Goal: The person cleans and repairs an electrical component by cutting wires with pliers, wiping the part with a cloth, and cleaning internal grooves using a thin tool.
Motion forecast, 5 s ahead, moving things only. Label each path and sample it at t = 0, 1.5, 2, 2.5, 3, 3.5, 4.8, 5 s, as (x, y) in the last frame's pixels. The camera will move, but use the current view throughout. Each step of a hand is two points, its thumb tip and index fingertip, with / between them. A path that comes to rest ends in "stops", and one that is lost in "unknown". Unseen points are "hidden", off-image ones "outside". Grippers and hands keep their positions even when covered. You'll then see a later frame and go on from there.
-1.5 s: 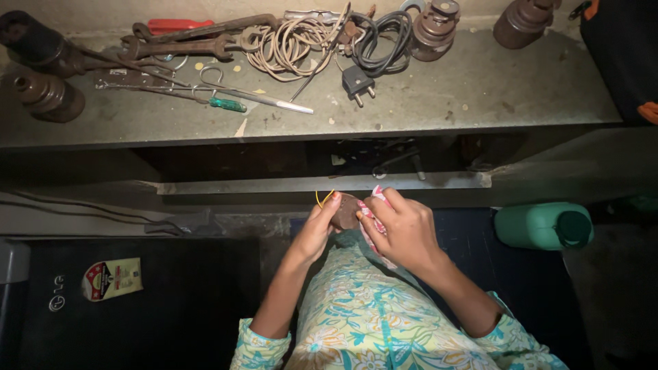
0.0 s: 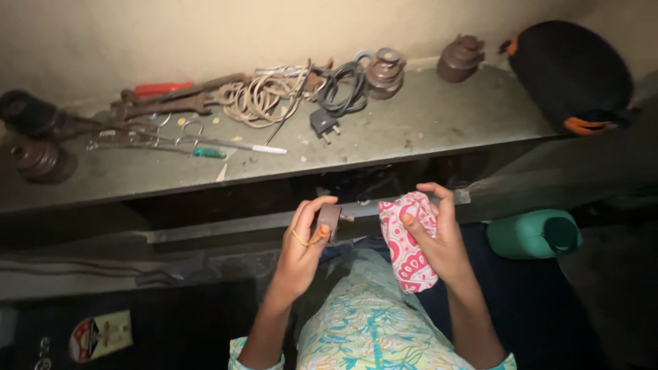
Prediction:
round brown motor with yellow wires: (329, 221) (348, 215) (406, 207) (487, 131) (441, 50) (440, 50) (448, 56) (448, 56)
pink and white patterned cloth: (410, 241) (377, 167) (377, 167) (377, 167) (377, 167) (377, 167) (357, 174) (350, 176)
left hand: (329, 224)/(332, 202) (325, 206)/(341, 200) (380, 191)/(403, 193) (403, 206)/(415, 183) (378, 93)/(377, 60) (382, 69)/(375, 29) (397, 75)/(380, 45) (395, 74)/(381, 32)
right hand: (405, 217)/(420, 187) (370, 220)/(368, 197) (403, 231)/(416, 189) (467, 150)/(496, 116) (420, 70)/(453, 39) (425, 71)/(456, 34) (359, 191)/(359, 169) (346, 164)/(353, 142)

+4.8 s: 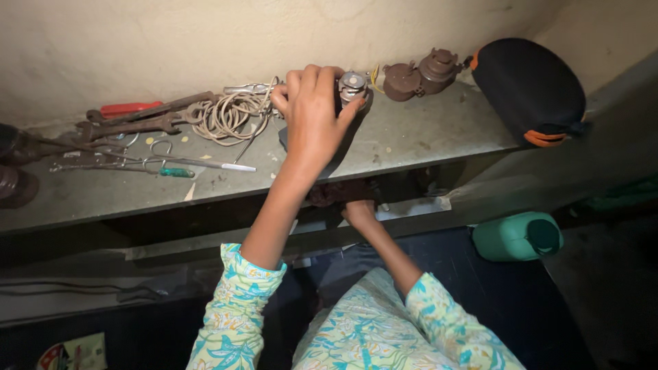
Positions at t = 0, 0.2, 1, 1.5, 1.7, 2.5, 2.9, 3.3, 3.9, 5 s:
pink and white patterned cloth: (339, 193) (332, 196) (340, 218) (316, 225) (320, 229) (345, 259) (392, 244) (400, 249) (400, 244) (397, 221)
small round metal cap: (354, 80) (354, 80) (354, 80) (354, 80) (354, 80) (354, 80) (354, 80) hidden hidden (340, 204)
left hand: (360, 102)/(340, 75) (358, 101)/(339, 64) (338, 238)/(314, 214) (328, 230)/(293, 212) (319, 236)/(303, 214) (313, 248)/(325, 200) (361, 209)/(345, 185) (361, 88)/(353, 62) (362, 89)/(349, 76) (336, 210)/(342, 188)
right hand: (344, 209)/(342, 187) (329, 183)/(333, 162) (358, 217)/(347, 211) (355, 234)/(368, 213) (330, 244)/(338, 213) (357, 247)/(345, 225) (399, 228)/(397, 198) (396, 241)/(404, 202) (392, 239)/(402, 199) (385, 238)/(404, 196)

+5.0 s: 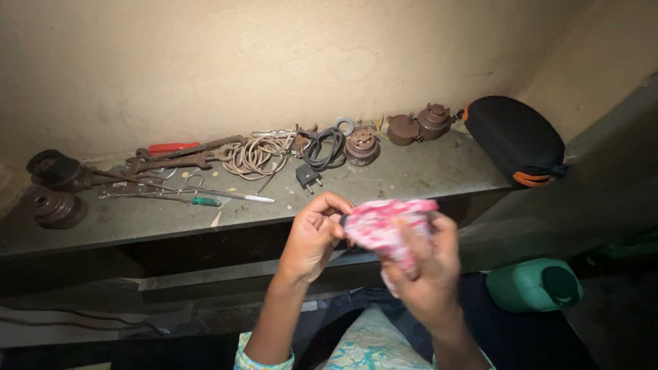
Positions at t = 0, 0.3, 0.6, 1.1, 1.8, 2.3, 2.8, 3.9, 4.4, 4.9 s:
pink and white patterned cloth: (391, 231) (395, 232) (396, 229) (408, 240) (384, 247) (385, 246) (386, 245) (398, 254) (385, 247) (371, 252)
small round metal cap: (344, 221) (343, 232) (336, 234) (343, 239) (362, 250) (362, 250) (364, 252) (347, 252) (349, 253) hidden
left hand: (341, 227)/(347, 211) (334, 233)/(343, 219) (328, 236)/(337, 225) (337, 239)/(343, 229) (356, 257)/(348, 246) (359, 260)/(352, 247) (356, 258)/(353, 246) (340, 257)/(348, 250) stops
right hand: (385, 256)/(399, 216) (387, 261)/(390, 220) (387, 257)/(388, 217) (402, 244)/(402, 209) (364, 263)/(373, 257) (366, 267)/(372, 255) (366, 269)/(372, 261) (386, 265)/(391, 231) (384, 280)/(370, 245) (379, 285)/(353, 253)

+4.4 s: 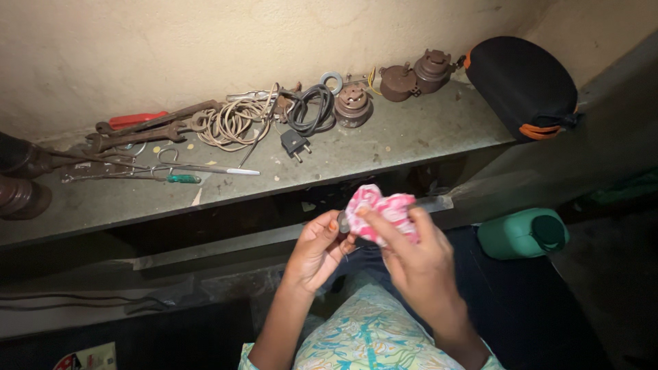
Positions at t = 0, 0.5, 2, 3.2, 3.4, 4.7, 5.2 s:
pink and white patterned cloth: (381, 215) (367, 221) (427, 218) (423, 228) (414, 238) (386, 249) (378, 268)
small round metal cap: (343, 222) hidden (398, 132) (424, 128) stops
stepped metal cylindrical component: (352, 108) (352, 108) (352, 108) (377, 106) (395, 156) (383, 214) (363, 237)
small notched metal coupler: (354, 97) (354, 97) (354, 97) (366, 94) (379, 146) (367, 215) (342, 240)
left hand: (334, 223)/(346, 222) (335, 224)/(344, 221) (398, 138)/(394, 126) (362, 99)/(353, 86) (368, 152)/(367, 133) (351, 250)/(346, 205) (351, 253)/(341, 217)
right hand: (383, 248)/(366, 215) (377, 254)/(348, 224) (416, 235)/(415, 200) (424, 206)/(426, 206) (416, 207)/(412, 169) (375, 233)/(389, 188) (360, 257)/(370, 208)

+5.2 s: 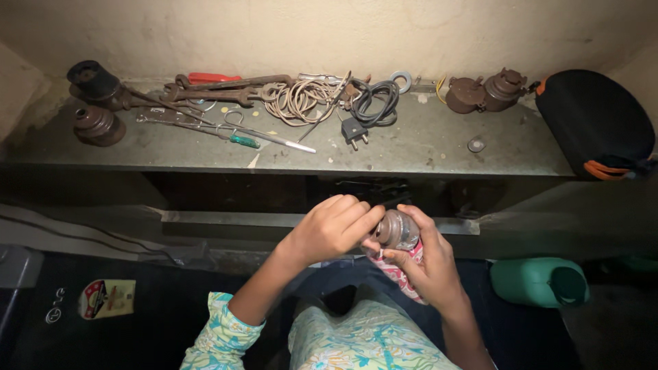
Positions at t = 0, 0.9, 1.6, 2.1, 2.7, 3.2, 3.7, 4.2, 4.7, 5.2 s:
pink and white patterned cloth: (400, 266) (383, 268) (389, 283) (396, 289) (397, 284) (397, 290) (408, 277) (407, 248) (392, 279) (380, 301)
stepped metal cylindrical component: (398, 230) (381, 235) (390, 239) (394, 244) (400, 243) (397, 248) (389, 251) (387, 256) (387, 259) (380, 261)
small notched metal coupler: (378, 228) (359, 232) (339, 230) (358, 236) (362, 237) (361, 242) (364, 246) (367, 252) (362, 256) (362, 260)
left hand: (380, 245)/(380, 207) (365, 235)/(354, 229) (322, 208)/(350, 246) (362, 261)/(366, 223) (362, 257)/(370, 223) (354, 259)/(368, 229) (364, 266)/(369, 230) (367, 259)/(368, 242) (365, 269)/(358, 250) (360, 276)/(357, 251)
right hand: (384, 253)/(405, 208) (369, 259)/(390, 214) (393, 263)/(389, 220) (400, 267)/(392, 224) (391, 267)/(404, 223) (394, 272)/(398, 229) (379, 273)/(397, 229) (386, 269)/(394, 239) (372, 285)/(396, 238) (384, 280)/(379, 252)

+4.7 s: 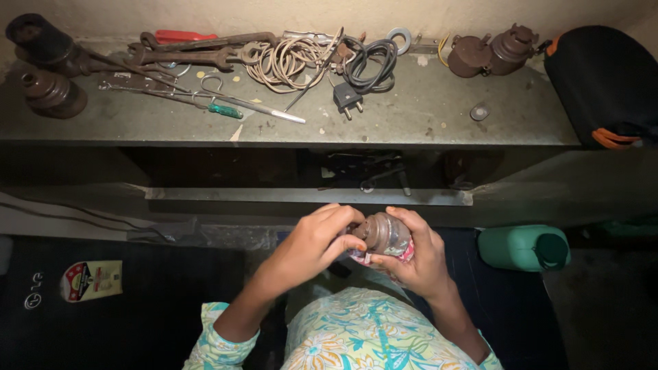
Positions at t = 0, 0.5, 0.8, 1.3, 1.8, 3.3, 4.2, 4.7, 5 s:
pink and white patterned cloth: (391, 254) (378, 276) (379, 277) (381, 274) (378, 249) (365, 260) (370, 272) (378, 261) (372, 262)
stepped metal cylindrical component: (387, 234) (379, 236) (377, 233) (378, 233) (375, 227) (366, 227) (369, 229) (382, 214) (372, 216)
small notched metal coupler: (361, 231) (361, 235) (359, 230) (360, 231) (350, 224) (347, 223) (352, 224) (367, 207) (357, 210)
left hand: (364, 245)/(357, 225) (358, 253)/(355, 226) (356, 246)/(357, 218) (352, 235)/(364, 220) (357, 227)/(355, 211) (342, 233)/(347, 208) (347, 231)/(355, 208) (365, 232)/(366, 193) (361, 234)/(369, 199)
right hand: (371, 260)/(395, 211) (383, 256)/(377, 226) (381, 248)/(374, 226) (383, 246)/(373, 224) (364, 250)/(384, 208) (357, 249)/(371, 211) (377, 241)/(364, 220) (386, 228)/(379, 205) (372, 230)/(371, 206)

